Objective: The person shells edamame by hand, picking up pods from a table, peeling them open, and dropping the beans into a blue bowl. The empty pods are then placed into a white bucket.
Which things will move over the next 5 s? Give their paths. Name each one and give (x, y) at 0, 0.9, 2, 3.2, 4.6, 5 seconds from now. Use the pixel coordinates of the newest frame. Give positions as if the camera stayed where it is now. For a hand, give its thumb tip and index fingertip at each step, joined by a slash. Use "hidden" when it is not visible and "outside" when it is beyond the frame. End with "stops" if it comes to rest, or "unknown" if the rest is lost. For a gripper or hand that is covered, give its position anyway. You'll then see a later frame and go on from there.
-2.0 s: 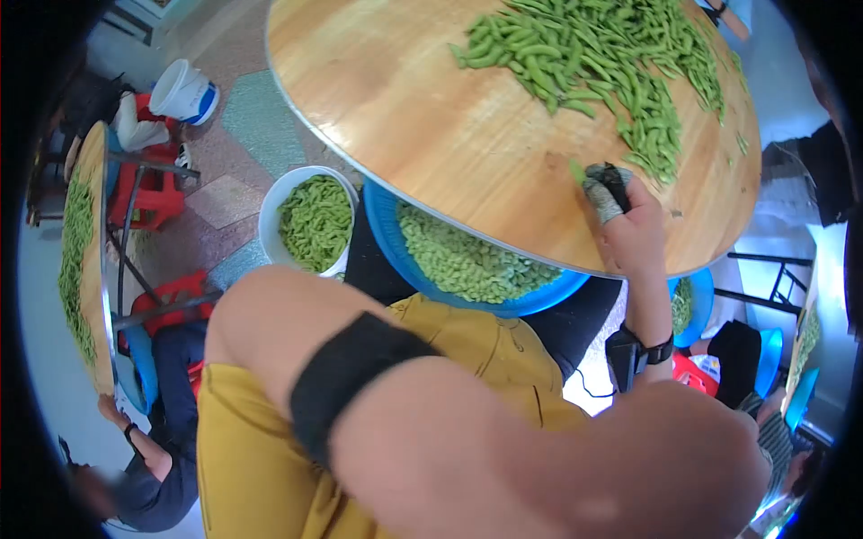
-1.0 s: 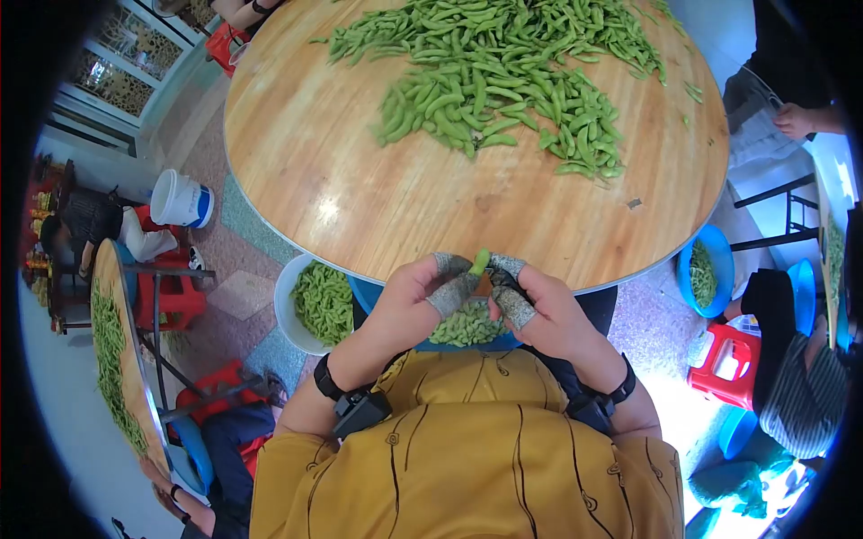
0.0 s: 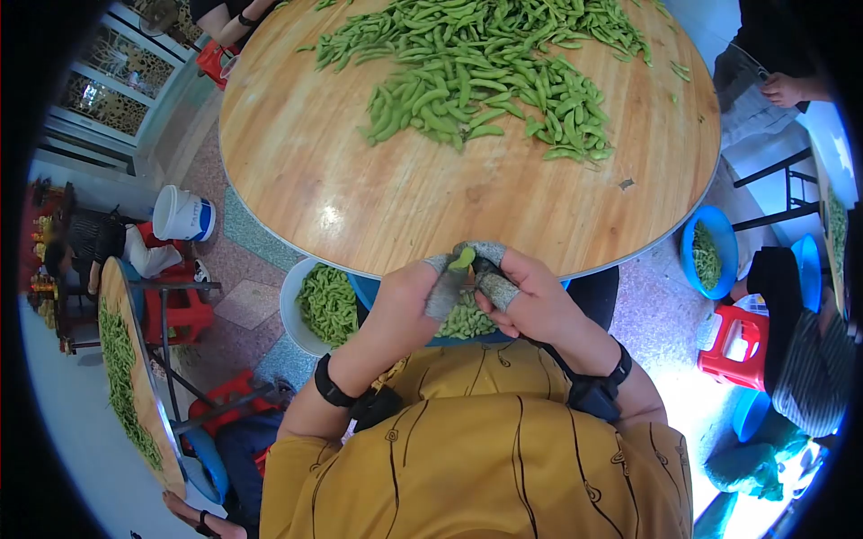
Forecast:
small black snips: (485, 269) hidden (491, 240) (482, 256) (499, 254) (497, 255)
green edamame pod: (462, 259) (348, 288) hidden hidden hidden hidden
green edamame pod: hidden hidden (456, 227) (461, 242) (463, 282) (447, 263)
left hand: (453, 282)/(453, 267) (341, 320)/(349, 299) (452, 257)/(457, 243) (443, 260)/(443, 248) (444, 273)/(445, 285) (440, 285)/(453, 269)
right hand: (484, 285)/(460, 269) (460, 327)/(447, 308) (491, 257)/(476, 220) (483, 280)/(463, 257) (470, 266)/(471, 262) (464, 269)/(466, 258)

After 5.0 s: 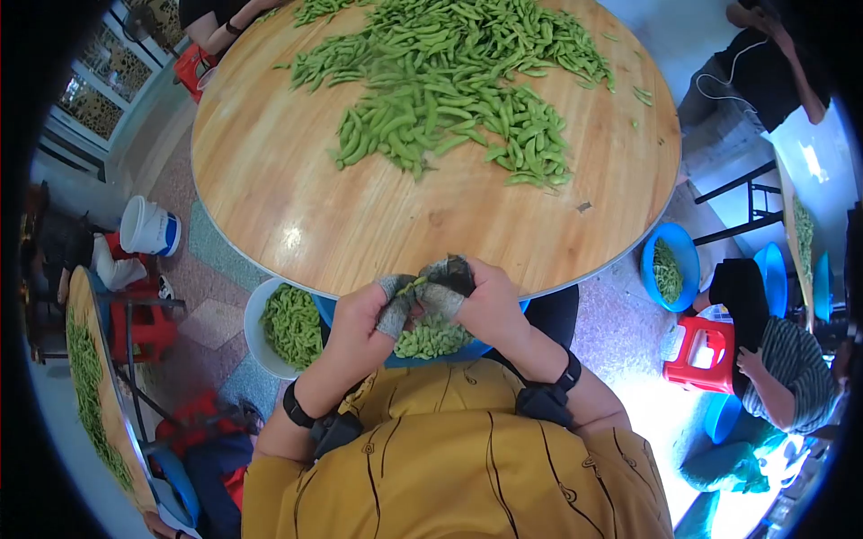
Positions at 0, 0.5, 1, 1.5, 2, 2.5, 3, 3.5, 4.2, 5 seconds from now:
small black snips: (458, 278) (433, 309) (443, 153) (460, 250) (444, 282) (426, 299) (422, 300) (426, 288) (439, 303) (421, 324)
green edamame pod: (411, 286) (368, 273) hidden hidden hidden hidden hidden hidden hidden hidden
green edamame pod: hidden hidden hidden (421, 277) (380, 275) (400, 284) (403, 297) (412, 276) (415, 313) (392, 330)
left hand: (405, 306)/(417, 291) (364, 292)/(367, 268) (253, 334)/(247, 309) (409, 276)/(426, 281) (374, 290)/(385, 276) (402, 313)/(399, 294) (396, 315)/(397, 301) (398, 307)/(392, 294) (395, 344)/(406, 314) (378, 345)/(383, 339)
right hand: (428, 291)/(429, 281) (433, 313)/(427, 296) (445, 161)/(450, 147) (433, 263)/(427, 261) (431, 298)/(421, 273) (426, 325)/(402, 292) (425, 312)/(400, 295) (423, 302)/(406, 281) (419, 326)/(421, 298) (413, 334)/(408, 312)

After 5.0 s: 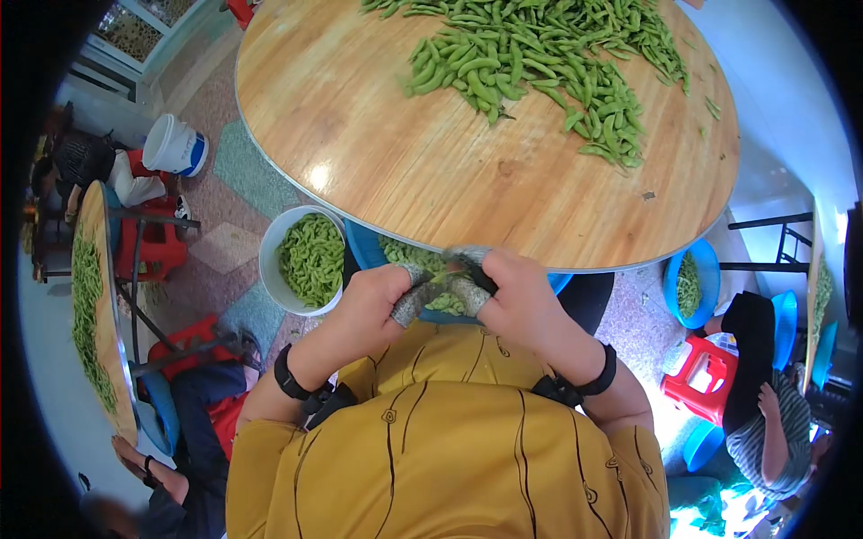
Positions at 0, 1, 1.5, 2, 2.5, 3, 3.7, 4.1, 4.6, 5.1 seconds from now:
small black snips: (476, 275) (489, 278) (486, 293) (523, 250) (523, 47) (518, 173) (542, 195) (522, 229) (508, 233) (511, 246)
green edamame pod: (442, 276) (470, 297) (442, 285) hidden hidden hidden hidden hidden hidden hidden
green edamame pod: hidden hidden hidden hidden hidden (481, 169) (462, 192) (492, 204) (487, 219) (489, 228)
left hand: (422, 290)/(428, 284) (453, 320)/(470, 302) (440, 314)/(439, 314) (294, 273)/(283, 265) (383, 195)/(378, 182) (473, 212)/(469, 195) (478, 209)/(486, 203) (479, 231)/(491, 225) (477, 245)/(479, 239) (460, 251)/(460, 240)
right hand: (464, 285)/(464, 259) (468, 290)/(463, 293) (468, 304)/(459, 284) (500, 255)/(493, 233) (512, 55)/(524, 48) (487, 185)/(489, 174) (532, 209)/(525, 180) (514, 252)/(500, 217) (508, 260)/(486, 230) (501, 264)/(483, 234)

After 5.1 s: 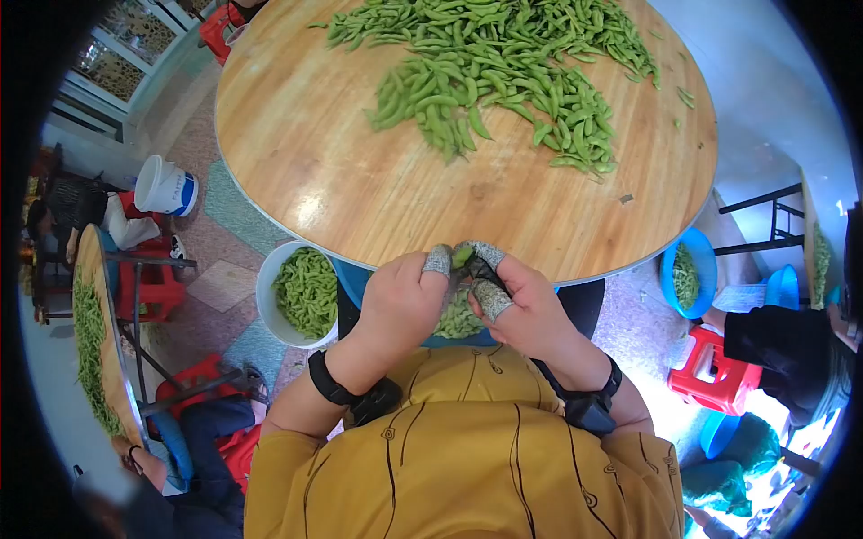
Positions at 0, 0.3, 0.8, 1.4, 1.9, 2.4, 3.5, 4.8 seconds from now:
small black snips: (484, 271) (481, 279) (498, 280) (420, 317) (446, 313) (469, 312) (480, 146) (462, 267)
green edamame pod: (462, 255) (462, 263) (467, 286) hidden hidden (443, 304) hidden hidden
green edamame pod: hidden hidden hidden hidden hidden hidden (457, 162) (437, 257)
left hand: (439, 280)/(437, 269) (451, 295)/(454, 285) (451, 312)/(455, 312) (415, 325)/(418, 324) (425, 317)/(428, 309) (423, 318)/(430, 300) (353, 270)/(358, 250) (431, 276)/(424, 266)
right hand: (476, 289)/(456, 262) (487, 304)/(464, 274) (478, 304)/(480, 265) (441, 339)/(442, 320) (458, 333)/(456, 315) (475, 328)/(478, 314) (459, 170)/(472, 161) (459, 285)/(438, 247)

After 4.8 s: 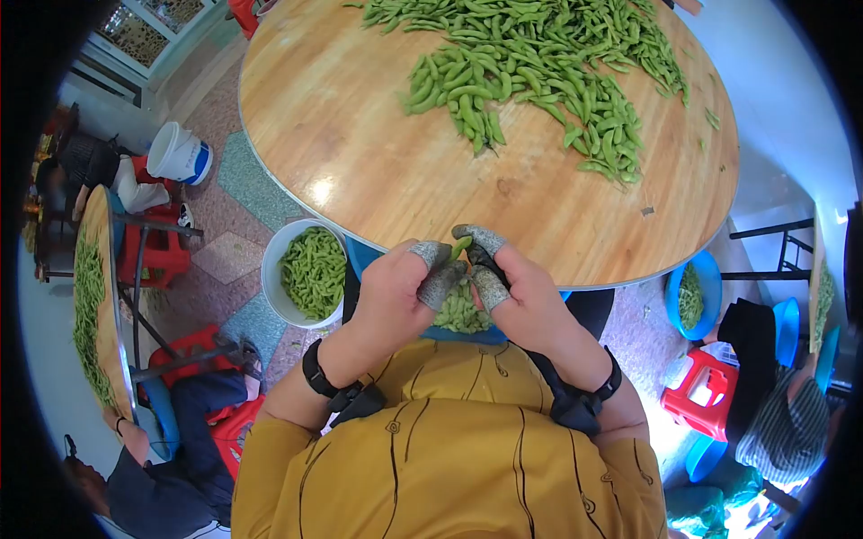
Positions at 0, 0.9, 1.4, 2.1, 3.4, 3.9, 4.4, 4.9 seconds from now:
small black snips: (484, 260) (514, 288) (449, 308) (454, 291) (509, 238) (503, 265) (496, 274) (493, 281)
green edamame pod: (460, 247) (470, 284) (432, 302) hidden hidden hidden hidden hidden
green edamame pod: hidden hidden hidden hidden (472, 233) (471, 248) (465, 261) (461, 305)
left hand: (452, 266)/(445, 254) (462, 303)/(463, 311) (410, 304)/(418, 306) (396, 311)/(404, 300) (459, 254)/(468, 255) (457, 266)/(466, 248) (455, 274)/(468, 280) (440, 296)/(457, 304)
right hand: (479, 278)/(462, 236) (494, 296)/(498, 262) (467, 334)/(466, 311) (464, 322)/(473, 300) (498, 260)/(490, 231) (500, 299)/(477, 259) (491, 300)/(473, 261) (476, 313)/(461, 287)

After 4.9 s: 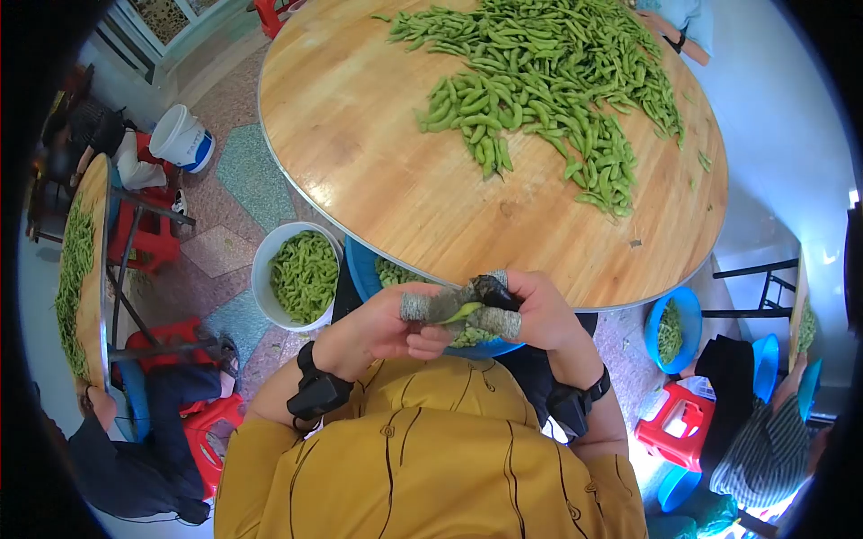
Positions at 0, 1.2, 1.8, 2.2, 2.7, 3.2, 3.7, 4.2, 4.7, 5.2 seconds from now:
small black snips: (495, 292) (523, 178) (640, 319) (615, 328) (523, 287) (510, 285) (499, 283) (514, 263) (518, 270) (471, 295)
green edamame pod: hidden (498, 180) (518, 252) (523, 268) (502, 266) (491, 275) (477, 257) (489, 267) (481, 272) (401, 254)
left hand: (443, 302)/(459, 311) (344, 239)/(341, 221) (499, 259)/(505, 257) (509, 277)/(511, 282) (489, 281)/(498, 278) (471, 276)/(484, 285) (463, 285)/(472, 263) (468, 287)/(480, 269) (464, 271)/(473, 271) (388, 273)/(394, 253)
right hand: (478, 320)/(464, 296) (517, 194)/(526, 182) (622, 321)/(619, 317) (606, 337)/(609, 310) (521, 313)/(506, 271) (515, 301)/(492, 277) (489, 300)/(480, 263) (494, 280)/(489, 275) (490, 281)/(496, 265) (470, 309)/(474, 286)

